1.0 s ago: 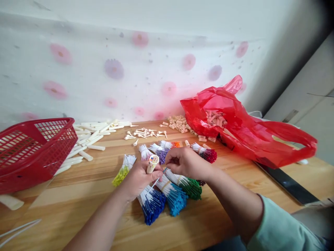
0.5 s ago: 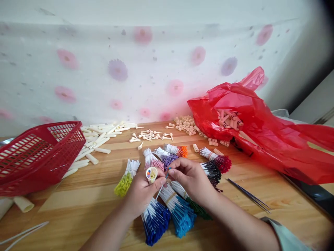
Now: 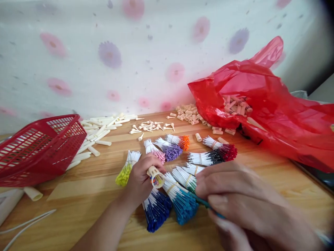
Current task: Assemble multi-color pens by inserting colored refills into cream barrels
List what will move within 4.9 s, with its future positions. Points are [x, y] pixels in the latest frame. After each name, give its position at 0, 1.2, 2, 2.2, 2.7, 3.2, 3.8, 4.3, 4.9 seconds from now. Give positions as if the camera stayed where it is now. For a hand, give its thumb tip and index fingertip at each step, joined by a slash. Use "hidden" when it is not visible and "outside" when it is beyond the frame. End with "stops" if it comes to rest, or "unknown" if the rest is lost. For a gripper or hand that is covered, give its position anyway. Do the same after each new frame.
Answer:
cream pen barrel: [156, 177] [165, 167] [166, 159] [184, 187] [190, 196] [171, 176] [147, 160] [157, 172] [159, 172]
light blue pen refill: [194, 198] [168, 168] hidden hidden hidden hidden hidden hidden hidden
green pen refill: hidden hidden hidden hidden hidden [188, 184] [167, 166] [214, 191] [189, 177]
left hand: [163, 168]/[163, 173] [164, 171]/[163, 163] [164, 165]/[162, 160] [174, 178]/[177, 181] [182, 191]/[191, 189] [176, 183]/[173, 187] [164, 167]/[163, 173] [166, 164]/[168, 166] [168, 167]/[168, 172]
right hand: [205, 214]/[207, 207] [178, 167]/[178, 172] [194, 153]/[189, 156] [205, 181]/[207, 186] [212, 183]/[212, 187] [201, 186]/[201, 194] [171, 165]/[171, 163] [221, 197]/[222, 200] [194, 179]/[188, 184]

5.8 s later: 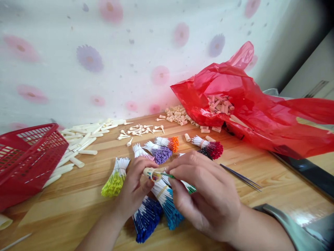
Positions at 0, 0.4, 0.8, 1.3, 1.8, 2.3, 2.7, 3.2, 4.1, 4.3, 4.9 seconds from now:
cream pen barrel: [152, 174] [151, 173] [151, 173] [153, 163] [182, 193] [190, 196] [182, 188] [137, 170] [142, 179] [146, 181] [152, 183]
green pen refill: [167, 175] [159, 177] [155, 175] hidden hidden hidden hidden hidden hidden hidden hidden
dark brown pen refill: hidden hidden hidden hidden hidden hidden [213, 170] [151, 190] [201, 177] [191, 219] [162, 194]
left hand: [153, 179]/[158, 169] [148, 178]/[154, 166] [151, 175]/[152, 165] [152, 170]/[151, 164] [170, 187]/[184, 185] [179, 194]/[191, 190] [173, 185]/[184, 182] [158, 175]/[158, 189] [157, 168]/[156, 175] [160, 170]/[157, 178] [162, 174]/[158, 180]
right hand: [174, 179]/[167, 185] [168, 180]/[159, 179] [166, 173]/[162, 177] [191, 158]/[183, 159] [200, 177]/[202, 179] [202, 176]/[201, 178] [234, 176]/[234, 182] [160, 169]/[156, 160] [215, 185]/[215, 176] unknown

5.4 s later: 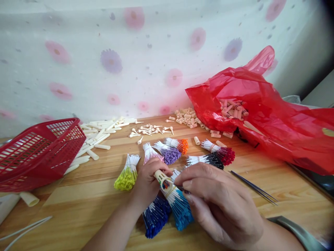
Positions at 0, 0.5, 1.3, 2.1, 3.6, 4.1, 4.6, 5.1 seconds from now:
cream pen barrel: [163, 181] [166, 165] [168, 165] [167, 162] [161, 185] [159, 186] [161, 188] [153, 181]
dark brown pen refill: [180, 188] [176, 166] hidden hidden hidden hidden hidden hidden
dark metal tweezers: [253, 187] [253, 187] [253, 187] [253, 187] outside hidden hidden [218, 240]
left hand: [171, 171]/[169, 179] [162, 168]/[166, 160] [163, 167]/[164, 159] [163, 166]/[164, 161] [162, 186]/[167, 180] [162, 187]/[168, 184] [164, 189]/[169, 187] [157, 179]/[153, 171]
right hand: [190, 195]/[180, 193] [184, 167]/[176, 167] [183, 163]/[183, 169] [185, 160]/[179, 159] [188, 232]/outside [189, 246]/outside [187, 245]/outside [184, 220]/[181, 225]

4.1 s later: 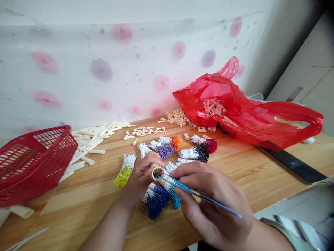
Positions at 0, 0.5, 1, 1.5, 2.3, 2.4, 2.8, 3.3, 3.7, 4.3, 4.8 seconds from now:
cream pen barrel: [157, 172] [158, 173] [151, 167] [152, 178] [156, 182] [156, 182] [159, 181] [154, 167] [172, 175] [176, 179] [173, 176]
dark metal tweezers: [201, 195] [198, 192] [194, 178] [203, 186] [204, 183] [201, 184] [202, 182] [225, 164] [227, 165] [229, 168] [232, 170]
left hand: [159, 171]/[164, 169] [161, 172]/[165, 171] [154, 165]/[151, 160] [160, 173]/[161, 169] [164, 180]/[165, 181] [164, 179]/[164, 183] [165, 180]/[168, 179] [168, 169]/[165, 169] [165, 171]/[177, 166] [173, 170]/[179, 168] [167, 170]/[178, 165]
right hand: [179, 191]/[176, 189] [178, 190]/[174, 192] [176, 179]/[172, 177] [180, 191]/[175, 196] [179, 188]/[175, 198] [178, 187]/[175, 200] [184, 188]/[180, 195] [235, 169]/[231, 169] [204, 151]/[206, 156] [203, 153]/[204, 158] [212, 141]/[214, 146]

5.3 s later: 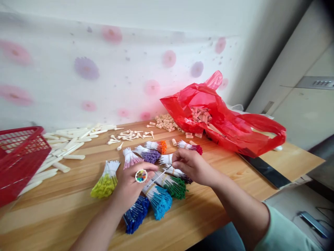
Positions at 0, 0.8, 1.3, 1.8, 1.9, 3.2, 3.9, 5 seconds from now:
cream pen barrel: [141, 176] [126, 172] [133, 179] [139, 182] [139, 182] [142, 175] [143, 169] [141, 165]
black pen refill: [161, 175] [145, 168] [150, 179] [141, 184] [140, 182] [147, 173] [143, 168] hidden
left hand: [154, 172]/[157, 170] [147, 171]/[147, 175] [148, 172]/[149, 176] [150, 174]/[151, 180] [150, 174]/[148, 182] [146, 176]/[146, 166] [144, 171]/[142, 167] [139, 167]/[138, 165]
right hand: [173, 165]/[175, 166] [146, 168]/[148, 170] [161, 183]/[152, 181] [150, 193]/[141, 200] [151, 191]/[142, 198] [154, 169]/[148, 173] [151, 165]/[151, 169] [149, 163]/[146, 165]

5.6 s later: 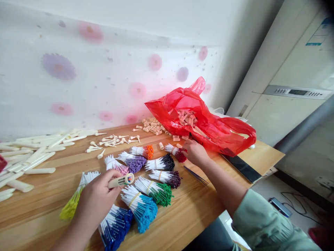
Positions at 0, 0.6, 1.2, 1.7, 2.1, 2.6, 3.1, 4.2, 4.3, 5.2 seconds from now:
cream pen barrel: [122, 181] [127, 183] [173, 156] [140, 167] [101, 177] [100, 188] [107, 190] [119, 191] [119, 191] [118, 186]
red pen refill: hidden hidden [174, 146] [137, 183] [117, 192] [118, 201] [123, 184] [115, 201] [114, 201] [119, 186]
left hand: [123, 181]/[122, 180] [123, 184]/[129, 181] [173, 157]/[172, 152] [146, 170]/[143, 175] [123, 175]/[126, 182] [123, 188]/[128, 189] [124, 178]/[125, 181] [126, 178]/[128, 185] [126, 179]/[128, 185] [122, 178]/[124, 179]
right hand: [182, 151]/[182, 153] [191, 144]/[189, 146] [177, 140]/[178, 137] [150, 163]/[150, 167] [135, 165]/[128, 163] [125, 182]/[121, 185] [138, 176]/[135, 179] [122, 208]/[109, 213] [122, 209]/[108, 213] [124, 190]/[119, 188]

